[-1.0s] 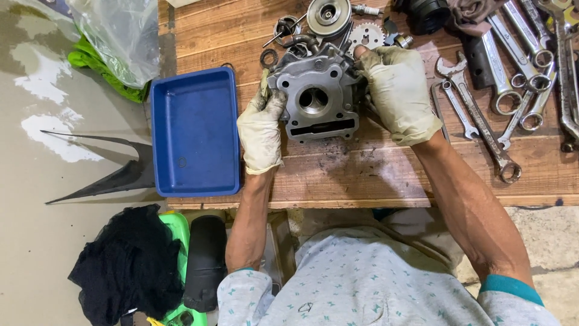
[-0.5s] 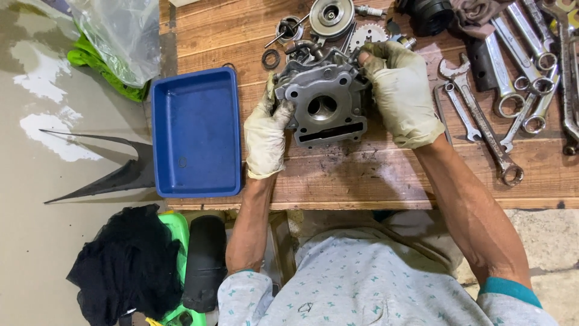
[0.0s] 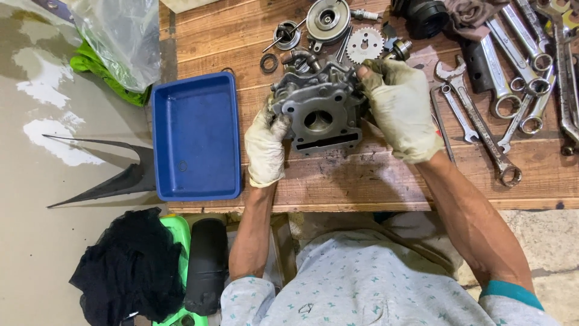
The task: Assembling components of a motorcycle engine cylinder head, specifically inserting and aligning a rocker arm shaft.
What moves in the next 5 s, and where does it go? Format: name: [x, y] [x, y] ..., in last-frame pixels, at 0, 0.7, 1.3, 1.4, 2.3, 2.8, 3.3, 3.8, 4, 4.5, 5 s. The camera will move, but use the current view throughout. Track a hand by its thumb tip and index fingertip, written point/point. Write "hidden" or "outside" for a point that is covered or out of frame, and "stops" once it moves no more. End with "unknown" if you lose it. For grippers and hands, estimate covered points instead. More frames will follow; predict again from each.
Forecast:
grey metal cylinder head: [318, 107] [318, 122] [320, 129] stops
left hand: [290, 112]/[280, 95] [307, 151]/[281, 117] [302, 163]/[280, 127] [298, 166]/[278, 128] [302, 170]/[286, 125] [302, 172]/[283, 125] [306, 169]/[283, 122] [312, 162]/[281, 119] [316, 160]/[283, 119] [313, 155]/[274, 118] [314, 156]/[271, 117]
right hand: [353, 67]/[353, 67] [349, 101]/[359, 76] [355, 121]/[361, 91] [355, 118]/[359, 86] [359, 112]/[364, 83] [359, 113]/[369, 83] [362, 105]/[368, 81] [366, 108]/[363, 81] [365, 108]/[366, 79] [364, 112]/[368, 83] [361, 107]/[364, 83]

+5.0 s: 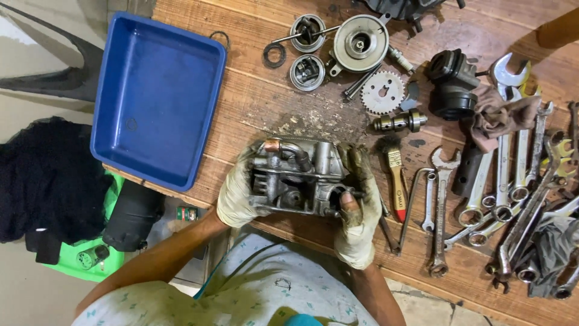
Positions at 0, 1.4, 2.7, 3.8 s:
grey metal cylinder head: [299, 178] [301, 178] [284, 167] [294, 184]
left hand: [279, 201]/[250, 138] [282, 206]/[267, 152] [257, 170]/[254, 140] [270, 214]/[257, 146]
right hand: [344, 187]/[360, 155] [340, 188]/[355, 162] [327, 174]/[335, 139] [336, 203]/[343, 160]

